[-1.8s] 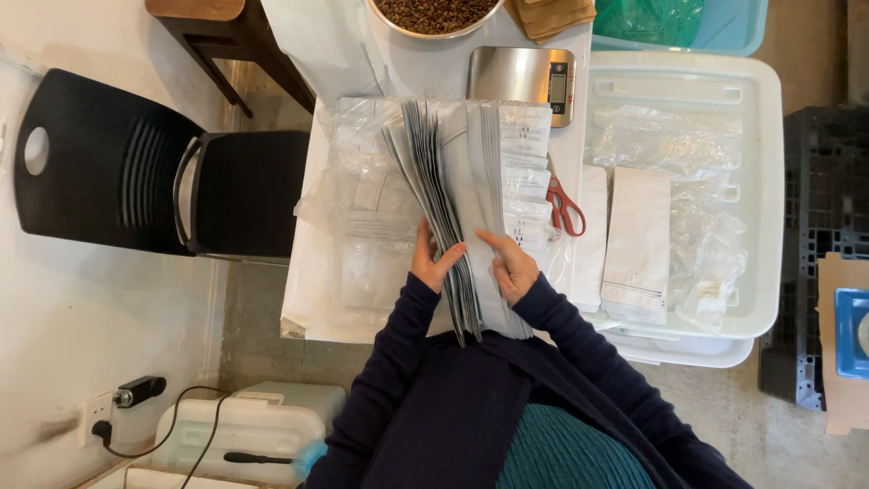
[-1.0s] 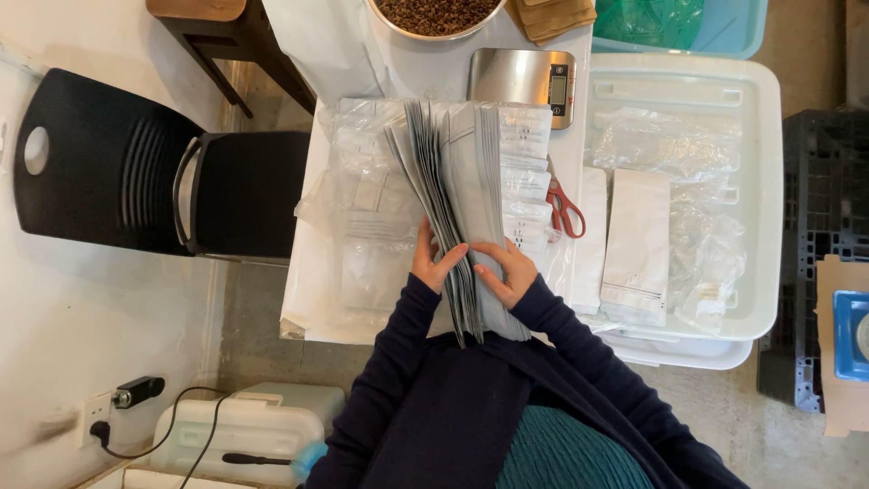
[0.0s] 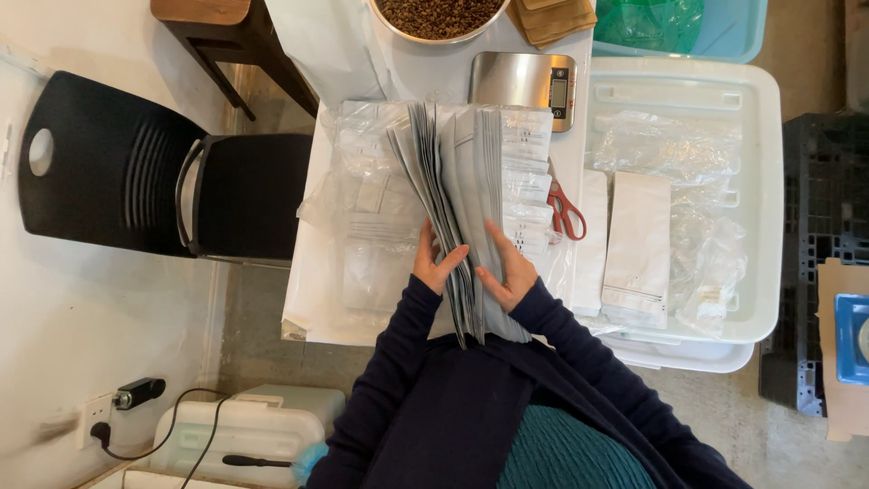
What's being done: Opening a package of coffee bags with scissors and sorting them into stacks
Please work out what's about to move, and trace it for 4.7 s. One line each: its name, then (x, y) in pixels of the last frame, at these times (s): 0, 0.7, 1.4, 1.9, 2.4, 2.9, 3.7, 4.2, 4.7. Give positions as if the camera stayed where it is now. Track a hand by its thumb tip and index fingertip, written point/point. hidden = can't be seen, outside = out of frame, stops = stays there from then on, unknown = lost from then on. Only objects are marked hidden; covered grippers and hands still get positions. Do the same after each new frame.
fanned bundle of white coffee bags: (439, 220) (441, 223) (431, 229) (434, 224) (425, 225) (400, 236) (394, 236) (390, 233) (396, 218)
stack of white coffee bags: (481, 217) (505, 218) (698, 270) (702, 261) stops
stack of white coffee bags: hidden hidden (519, 274) (519, 274) (519, 274) (488, 268) (484, 267) (512, 272) (613, 295)
clear plastic wrapper: (532, 247) (532, 247) (532, 247) (532, 247) (532, 247) (495, 263) (496, 260) (505, 271) (518, 262)
left hand: (468, 248)/(426, 215) (464, 246)/(427, 215) (445, 250)/(422, 221) (456, 243)/(428, 220) (437, 246)/(411, 225) (404, 257)/(387, 228) (393, 259)/(378, 230) (384, 251)/(376, 218) (396, 248)/(388, 209)
right hand: (476, 268)/(486, 223) (520, 239)/(534, 210) (721, 281)/(729, 271) (659, 263)/(667, 246) (510, 280)/(509, 256) (469, 283)/(469, 223) (464, 287)/(467, 237) (504, 285)/(505, 245) (614, 320)/(610, 296)

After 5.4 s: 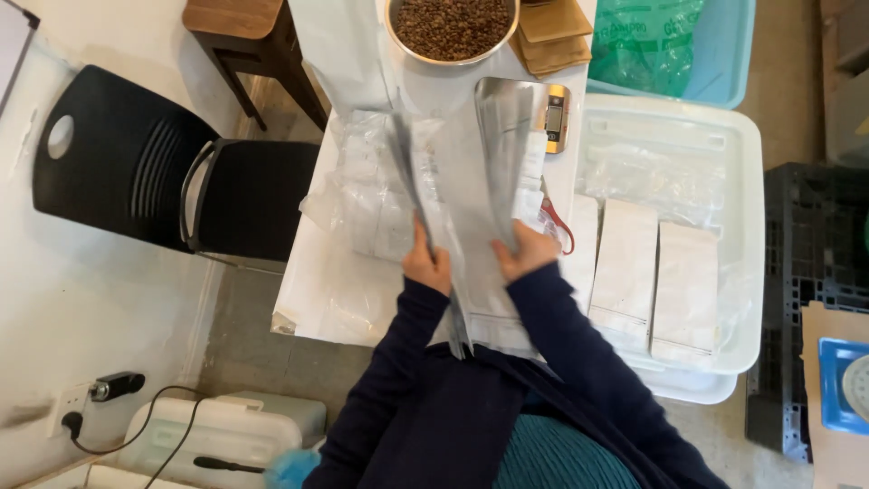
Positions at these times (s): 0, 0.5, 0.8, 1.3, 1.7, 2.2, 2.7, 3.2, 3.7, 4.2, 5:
fanned bundle of white coffee bags: (426, 228) (441, 241) (425, 244) (439, 241) stops
clear plastic wrapper: (507, 259) (506, 225) stops
left hand: (437, 250)/(419, 212) (451, 243)/(420, 221) (445, 249)/(420, 227) (471, 249)/(423, 222) stops
right hand: (492, 243)/(511, 239) (444, 291)/(447, 239) (438, 280)/(433, 234) (468, 278)/(467, 248) (480, 274)/(477, 245) (508, 258)/(486, 245) (491, 271)/(485, 250) (503, 267)/(496, 241) (473, 283)/(475, 252) (475, 285)/(478, 254) (476, 275)/(473, 256)

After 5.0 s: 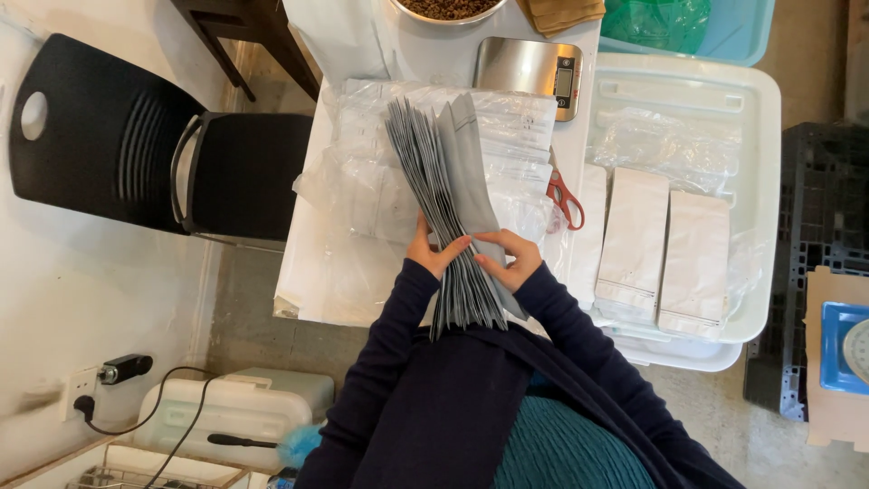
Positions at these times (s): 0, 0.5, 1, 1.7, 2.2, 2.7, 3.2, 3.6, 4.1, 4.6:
right hand: (478, 254)/(475, 234) (488, 249)/(482, 230) (512, 243)/(490, 231) (504, 247)/(487, 230) (498, 252)/(479, 239) (487, 259)/(474, 247) (477, 270)/(474, 253) (483, 265)/(475, 248) (487, 266)/(479, 246) (484, 267)/(482, 244)

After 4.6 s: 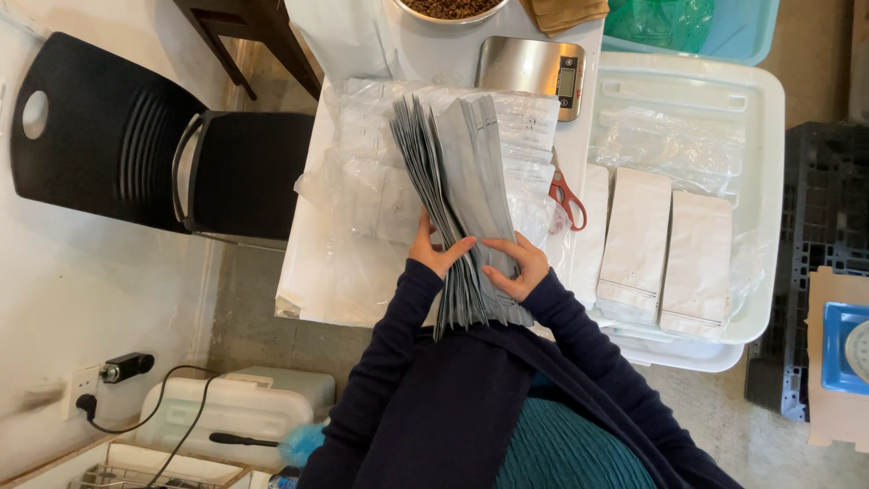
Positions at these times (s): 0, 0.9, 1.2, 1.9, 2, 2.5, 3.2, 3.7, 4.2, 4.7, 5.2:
fanned bundle of white coffee bags: (444, 215) (439, 215) (441, 215) (441, 217) (440, 217) (437, 217) (435, 217) (437, 214) (435, 215) (418, 215) (415, 214)
stack of white coffee bags: hidden hidden hidden hidden hidden hidden hidden hidden (466, 209) (474, 209) (709, 284)
left hand: (477, 232)/(423, 201) (476, 233)/(423, 201) (478, 236)/(428, 198) (472, 239)/(425, 202) (468, 239)/(424, 203) (464, 240)/(421, 205) (462, 242)/(420, 206) (467, 237)/(423, 201) (467, 238)/(426, 205) (433, 237)/(405, 219) (427, 238)/(407, 229)
right hand: (487, 268)/(485, 245) (500, 257)/(483, 233) (481, 268)/(474, 251) (491, 258)/(483, 257) (489, 259)/(485, 259) (483, 262)/(488, 260) (495, 263)/(485, 226) (473, 254)/(481, 225) (461, 241)/(479, 217) (483, 227)/(486, 209) (730, 301)/(745, 276)

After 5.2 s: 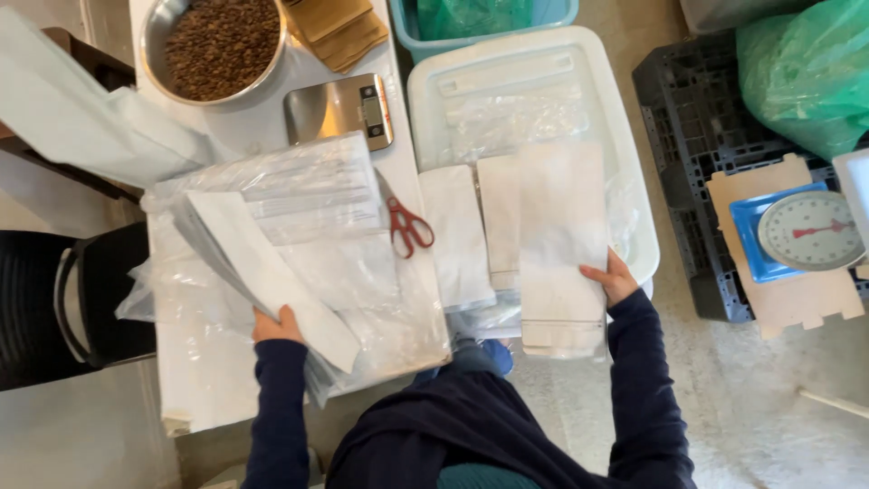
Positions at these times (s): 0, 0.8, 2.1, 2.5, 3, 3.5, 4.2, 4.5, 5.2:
fanned bundle of white coffee bags: (265, 288) (267, 291) (273, 289) (290, 297) (305, 301) (290, 309) (288, 301) (280, 304) (278, 301)
stack of white coffee bags: (563, 251) (562, 239) (564, 182) (556, 192) stops
left hand: (283, 307)/(264, 304) (291, 311)/(264, 303) (295, 307)/(270, 300) (300, 316)/(277, 302) (342, 336)/(279, 299) (315, 341)/(263, 293) (314, 330)/(269, 284) stops
right hand: (577, 264)/(585, 235) (577, 252)/(592, 242) (594, 206)/(615, 188) (427, 282)/(418, 269) (328, 303)/(329, 286) (333, 307)/(323, 284) (320, 321)/(308, 312) (317, 346)/(308, 315) (342, 312)/(311, 287)

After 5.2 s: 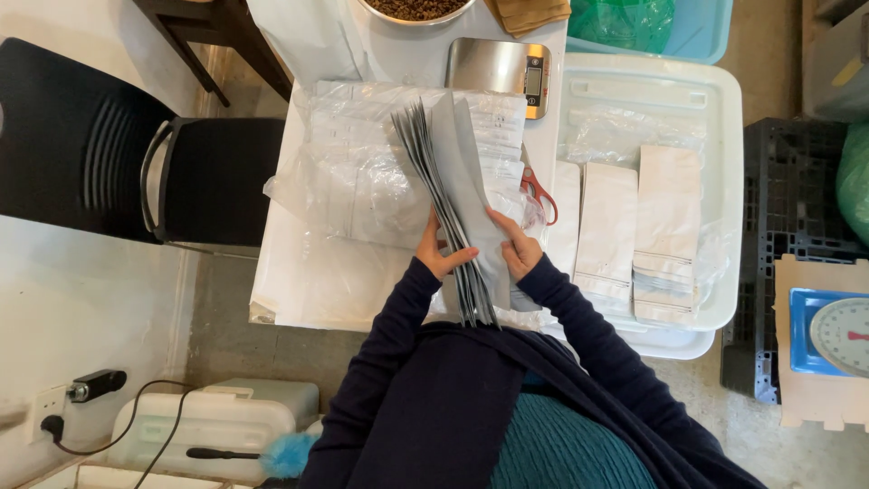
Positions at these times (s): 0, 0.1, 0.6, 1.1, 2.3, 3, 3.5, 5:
right hand: (504, 245)/(486, 211) (500, 246)/(477, 227) (480, 278)/(477, 251) (482, 276)/(476, 248) (479, 288)/(474, 259) (496, 270)/(482, 250) (478, 286)/(476, 255) (484, 272)/(473, 254)

